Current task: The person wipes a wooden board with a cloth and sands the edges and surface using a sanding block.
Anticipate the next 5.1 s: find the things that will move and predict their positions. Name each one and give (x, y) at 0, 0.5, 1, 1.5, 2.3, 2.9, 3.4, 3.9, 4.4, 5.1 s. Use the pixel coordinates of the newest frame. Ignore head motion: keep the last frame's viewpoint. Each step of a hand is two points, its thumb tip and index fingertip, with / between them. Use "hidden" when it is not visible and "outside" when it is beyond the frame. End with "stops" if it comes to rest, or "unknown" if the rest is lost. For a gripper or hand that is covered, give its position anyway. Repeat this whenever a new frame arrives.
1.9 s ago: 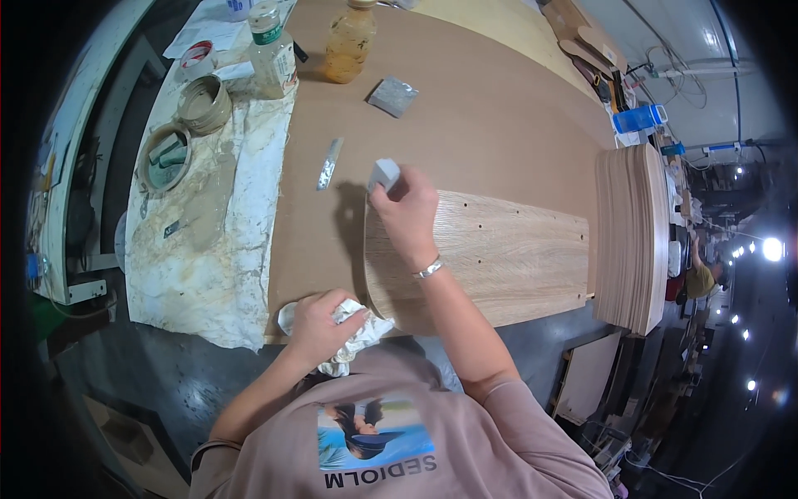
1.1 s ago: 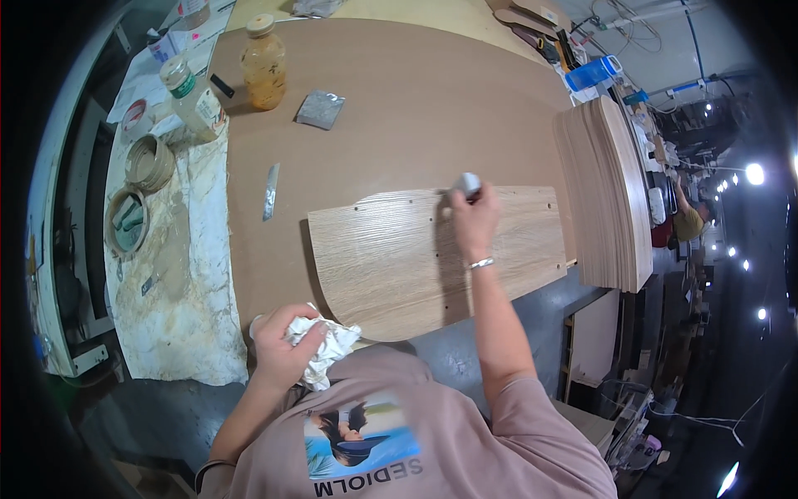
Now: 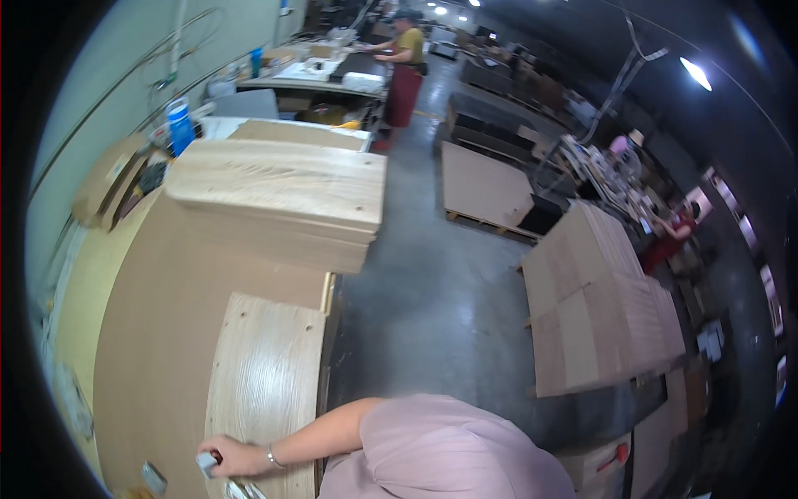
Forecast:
white cloth rag: (243, 490) outside outside outside outside outside stops
grey sanding block: (207, 463) (231, 443) (241, 475) hidden hidden hidden hidden hidden hidden hidden
wooden board with a rounded corner: (266, 393) (259, 394) (262, 467) hidden hidden hidden hidden hidden hidden hidden
left hand: (261, 498)/(231, 497) outside outside unknown
right hand: (217, 470)/(206, 460) (238, 447)/(230, 433) (239, 478)/(240, 475) (190, 474)/(177, 461) (192, 434)/(184, 423) (196, 423)/(190, 412) (199, 417)/(194, 408) (199, 412)/(194, 404) (201, 408)/(197, 403) (205, 402)/(202, 403)

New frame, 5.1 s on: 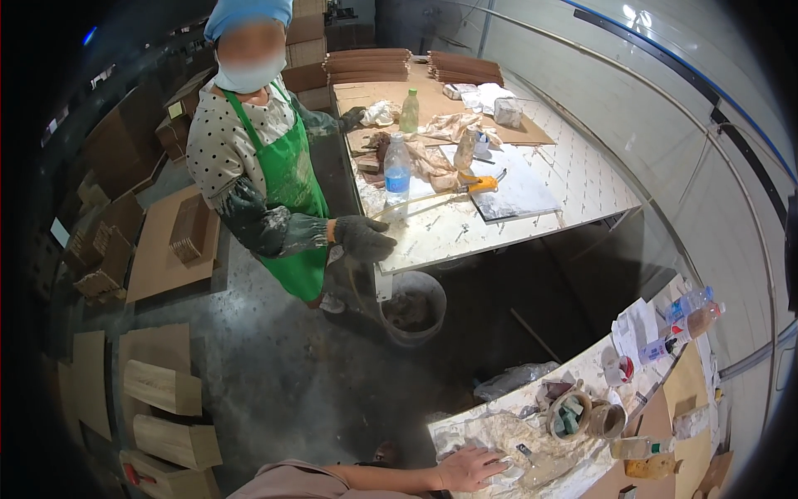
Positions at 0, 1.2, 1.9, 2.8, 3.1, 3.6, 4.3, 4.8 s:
white cloth rag: (483, 464) (484, 465) (483, 466) (481, 466) (481, 467) (480, 468) (488, 465) (222, 394)
left hand: (487, 482)/(508, 464) (488, 482)/(507, 464) (486, 482)/(506, 463) (486, 484)/(506, 465) (485, 484)/(505, 465) (484, 484)/(506, 466) (483, 475)/(499, 445) (223, 375)/(207, 372)

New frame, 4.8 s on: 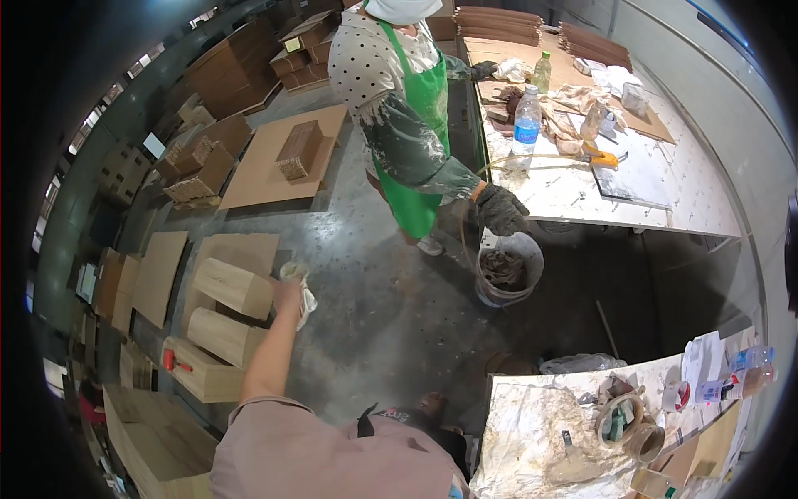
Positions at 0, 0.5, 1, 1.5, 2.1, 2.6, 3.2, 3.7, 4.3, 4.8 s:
white cloth rag: (301, 297) (488, 366) (527, 443) (528, 444) (519, 441) (524, 445) (518, 410) (521, 423) (526, 437) (521, 441)
left hand: (309, 278)/(293, 273) (499, 377)/(500, 349) (523, 461)/(547, 445) (520, 462)/(545, 448) (518, 464)/(548, 448) (517, 462)/(545, 448) (527, 461)/(543, 448) (529, 461)/(546, 448) (521, 459)/(546, 445) (519, 462)/(543, 448)

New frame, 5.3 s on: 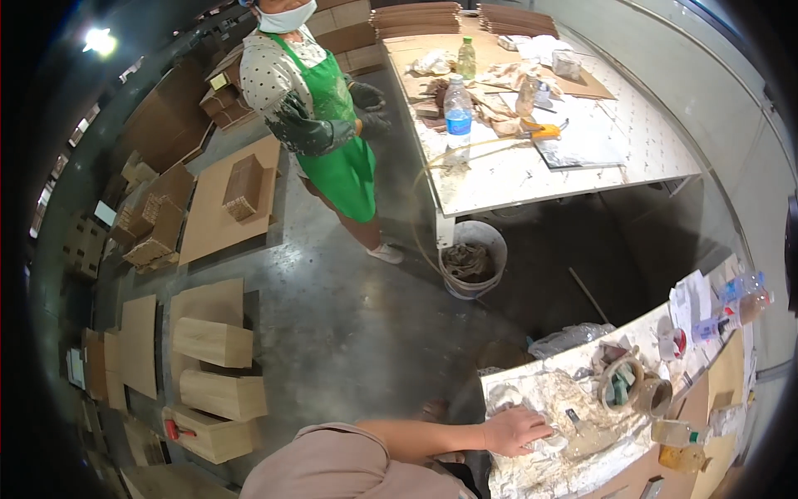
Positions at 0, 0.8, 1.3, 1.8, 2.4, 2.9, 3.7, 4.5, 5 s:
white cloth rag: (524, 427) outside outside outside outside outside outside outside outside
left hand: (528, 450)/(551, 430) outside outside outside outside outside outside outside outside

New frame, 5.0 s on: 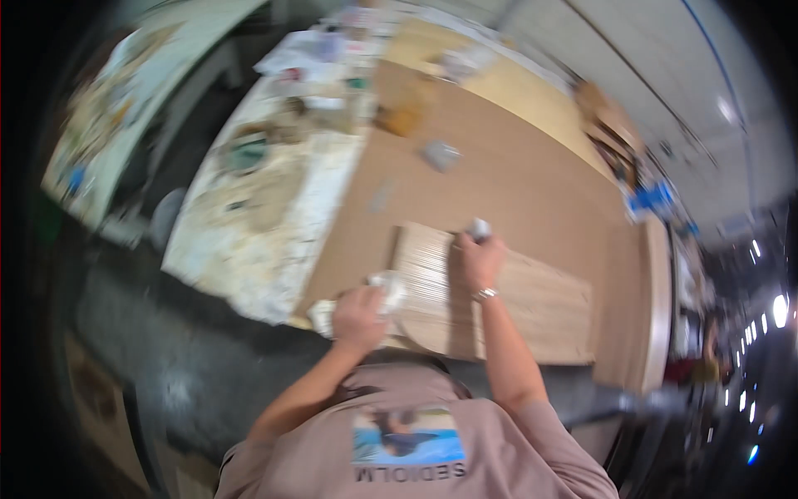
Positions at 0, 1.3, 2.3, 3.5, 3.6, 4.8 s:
white cloth rag: (369, 302) (349, 291) (362, 299) (436, 236) (437, 235) (427, 277)
grey sanding block: (479, 231) (602, 280) (602, 295) (602, 292) (603, 292) (556, 244)
wooden board with a rounded corner: (499, 299) (476, 291) (506, 302) (505, 300) (505, 299) (502, 289)
left hand: (388, 314)/(383, 290) (370, 297)/(359, 276) (369, 306)/(373, 283) (464, 247)/(462, 225) (464, 246)/(463, 224) (446, 275)/(444, 251)
right hand: (468, 233)/(476, 246) (600, 280)/(598, 284) (606, 290)/(603, 292) (605, 284)/(600, 289) (606, 285)/(601, 289) (556, 247)/(558, 246)

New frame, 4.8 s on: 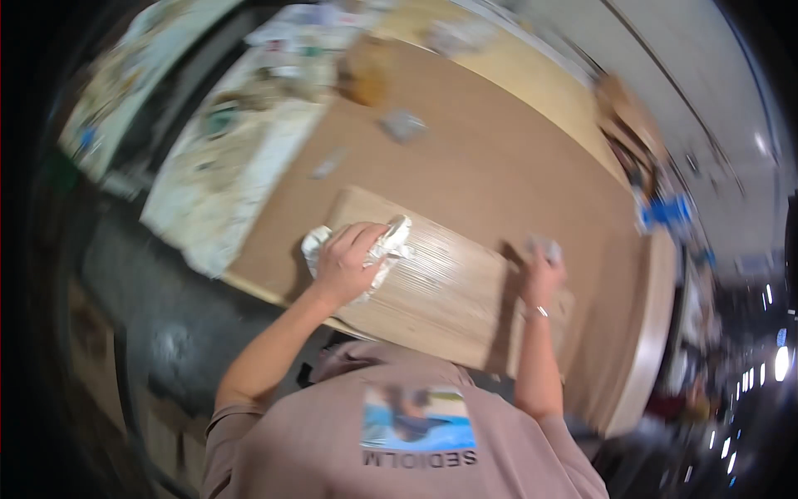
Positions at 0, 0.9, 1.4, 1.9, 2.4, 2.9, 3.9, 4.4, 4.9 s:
white cloth rag: (362, 254) (415, 266) (413, 264) (413, 265) (406, 262) (402, 255) (382, 216) (392, 217) (412, 260)
grey sanding block: (542, 249) (566, 292) (589, 304) (578, 340) (566, 366) (554, 399) (432, 369) (310, 305) (368, 280)
wooden board with a rounded corner: (446, 284) (478, 307) (482, 311) (484, 314) (482, 313) (483, 313) (459, 312) (446, 306) (435, 300)
left hand: (385, 256)/(384, 229) (426, 281)/(440, 260) (423, 280)/(438, 258) (420, 276)/(434, 257) (415, 270)/(430, 251) (409, 264)/(426, 246) (403, 231)/(408, 208) (414, 235)/(415, 212) (351, 288)/(383, 263)
right hand: (541, 253)/(544, 252) (561, 290)/(563, 297) (578, 302)/(582, 307) (575, 340)/(579, 331) (559, 371)/(564, 361) (546, 397)/(557, 393) (426, 362)/(443, 361) (310, 313)/(326, 298) (378, 292)/(386, 278)

